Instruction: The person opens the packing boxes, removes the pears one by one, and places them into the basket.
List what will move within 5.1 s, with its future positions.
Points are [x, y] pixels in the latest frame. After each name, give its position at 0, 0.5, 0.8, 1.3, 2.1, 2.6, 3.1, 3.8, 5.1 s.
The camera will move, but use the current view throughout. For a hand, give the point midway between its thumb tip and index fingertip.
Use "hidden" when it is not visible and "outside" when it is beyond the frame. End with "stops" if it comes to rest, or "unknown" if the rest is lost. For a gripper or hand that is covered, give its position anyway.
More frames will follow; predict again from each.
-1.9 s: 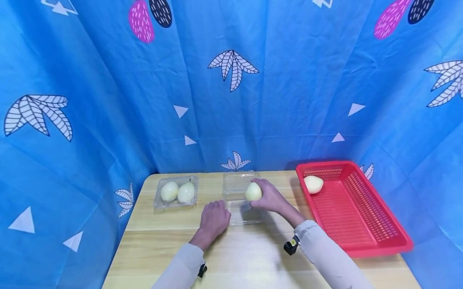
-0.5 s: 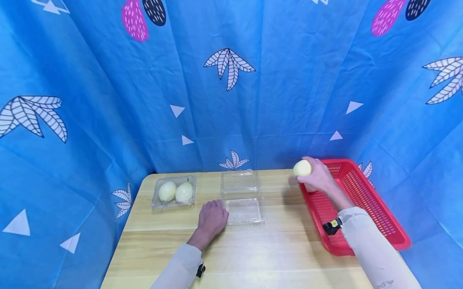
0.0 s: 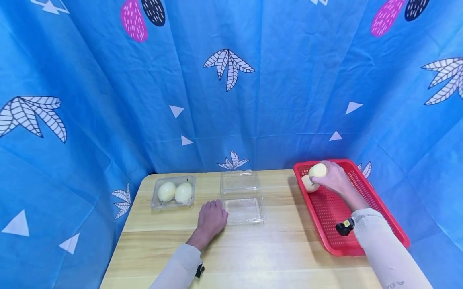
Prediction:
pale yellow pear: [318, 171] [327, 173] [331, 176] [336, 179] [333, 183] [333, 184] [337, 184] stops
right hand: [313, 172] [324, 173] [329, 175] [333, 180] [332, 183] [332, 182] [335, 184] [333, 173] [290, 177]

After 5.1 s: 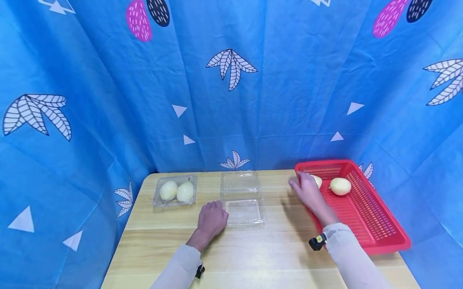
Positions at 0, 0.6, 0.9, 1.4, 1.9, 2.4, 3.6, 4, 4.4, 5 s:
empty clear plastic clamshell box: [242, 198] [242, 198] [243, 198] [242, 198] [241, 198] [248, 198] [264, 198] [269, 197] stops
left hand: [218, 212] [219, 212] [219, 212] [219, 213] [220, 212] [227, 213] [245, 212] [250, 211] stops
right hand: [292, 177] [273, 191] [265, 199] [263, 207] [266, 207] [269, 209] [288, 208] [291, 207] stops

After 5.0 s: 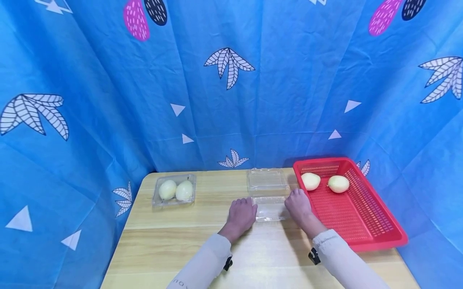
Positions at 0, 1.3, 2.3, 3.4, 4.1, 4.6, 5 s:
left hand: [250, 207] [219, 203] [178, 191] [145, 192] [148, 195] [148, 200] [149, 201]
right hand: [290, 202] [262, 193] [226, 190] [198, 194] stops

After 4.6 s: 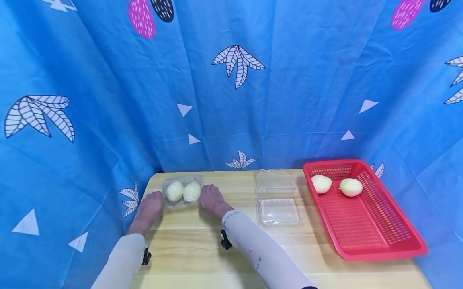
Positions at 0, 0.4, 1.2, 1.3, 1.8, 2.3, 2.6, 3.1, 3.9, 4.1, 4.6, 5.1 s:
clear plastic box with two pears: [183, 192] [185, 193] [193, 198] [194, 198] [197, 201] [201, 202] [203, 202] [208, 204] [215, 207] [218, 208] [221, 209] [223, 211]
left hand: [154, 200] [155, 202] [164, 206] [165, 206] [169, 208] [173, 210] [175, 211] [180, 213] [187, 216] [188, 216] [191, 217] [193, 219]
right hand: [202, 194] [204, 195] [212, 199] [213, 200] [219, 203] [223, 204] [225, 203] [230, 206] [239, 211] [240, 212] [244, 214] [247, 215]

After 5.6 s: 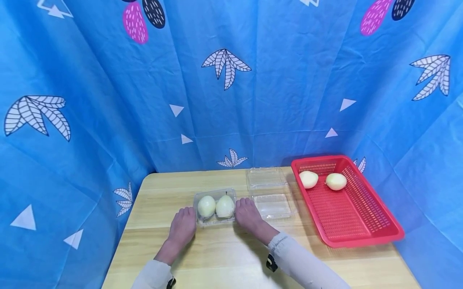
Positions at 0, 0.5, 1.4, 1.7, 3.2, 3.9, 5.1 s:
left hand: [187, 217] [188, 216] [189, 217] [190, 218] [190, 219] [190, 222] [196, 221]
right hand: [239, 210] [238, 208] [237, 205] [236, 204] [234, 202] [231, 202] [221, 209]

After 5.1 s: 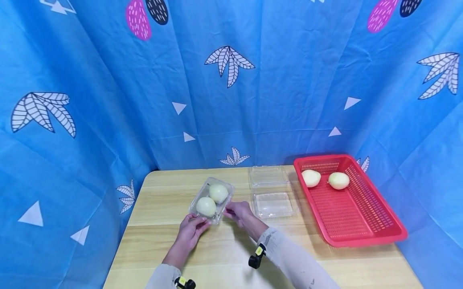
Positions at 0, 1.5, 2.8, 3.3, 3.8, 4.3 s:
right hand: [223, 206] [218, 213] stops

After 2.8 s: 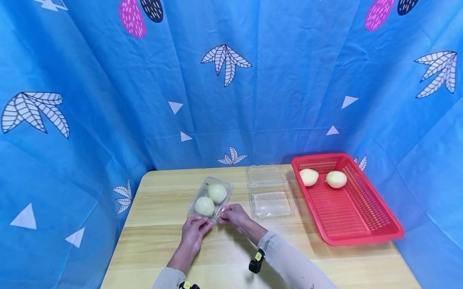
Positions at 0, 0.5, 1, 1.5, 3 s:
right hand: [216, 216] [216, 216] [216, 216] [217, 215] [225, 205]

